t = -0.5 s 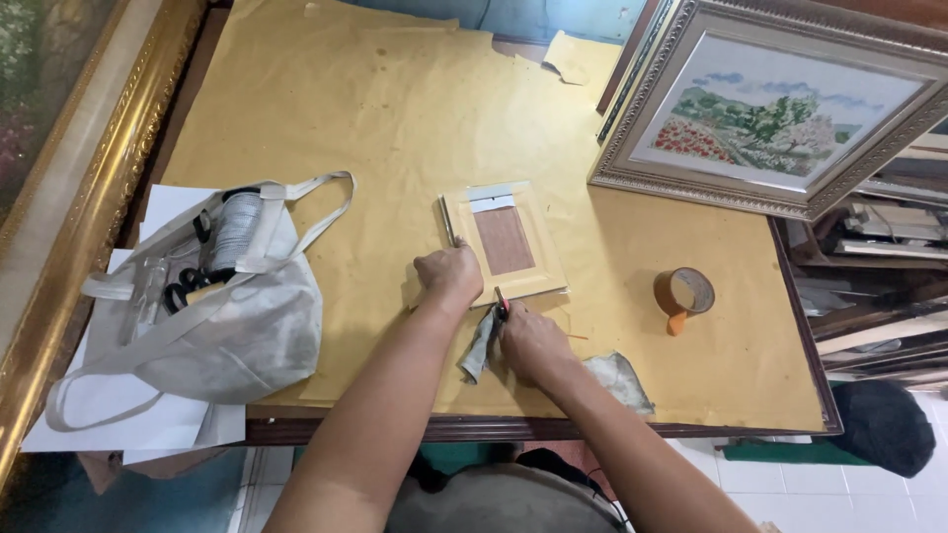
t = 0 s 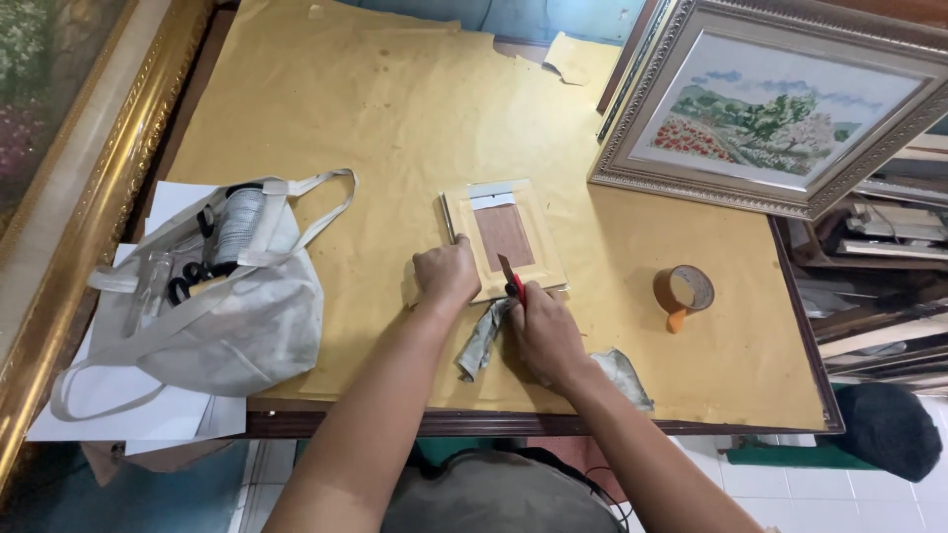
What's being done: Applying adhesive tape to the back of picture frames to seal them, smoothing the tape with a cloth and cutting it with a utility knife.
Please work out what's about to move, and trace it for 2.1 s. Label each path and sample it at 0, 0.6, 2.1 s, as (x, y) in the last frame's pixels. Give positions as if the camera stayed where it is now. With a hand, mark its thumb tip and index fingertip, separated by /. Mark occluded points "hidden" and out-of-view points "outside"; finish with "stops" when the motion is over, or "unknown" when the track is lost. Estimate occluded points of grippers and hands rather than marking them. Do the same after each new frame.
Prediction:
small cream picture frame: (504, 240) (504, 240) (532, 221)
tape roll with reddish core: hidden (410, 307) (377, 290)
left hand: (458, 262)/(459, 239) (450, 305)/(435, 270) (486, 199)/(513, 200)
right hand: (516, 306)/(522, 306) (519, 313)/(524, 302) (558, 245)/(617, 179)

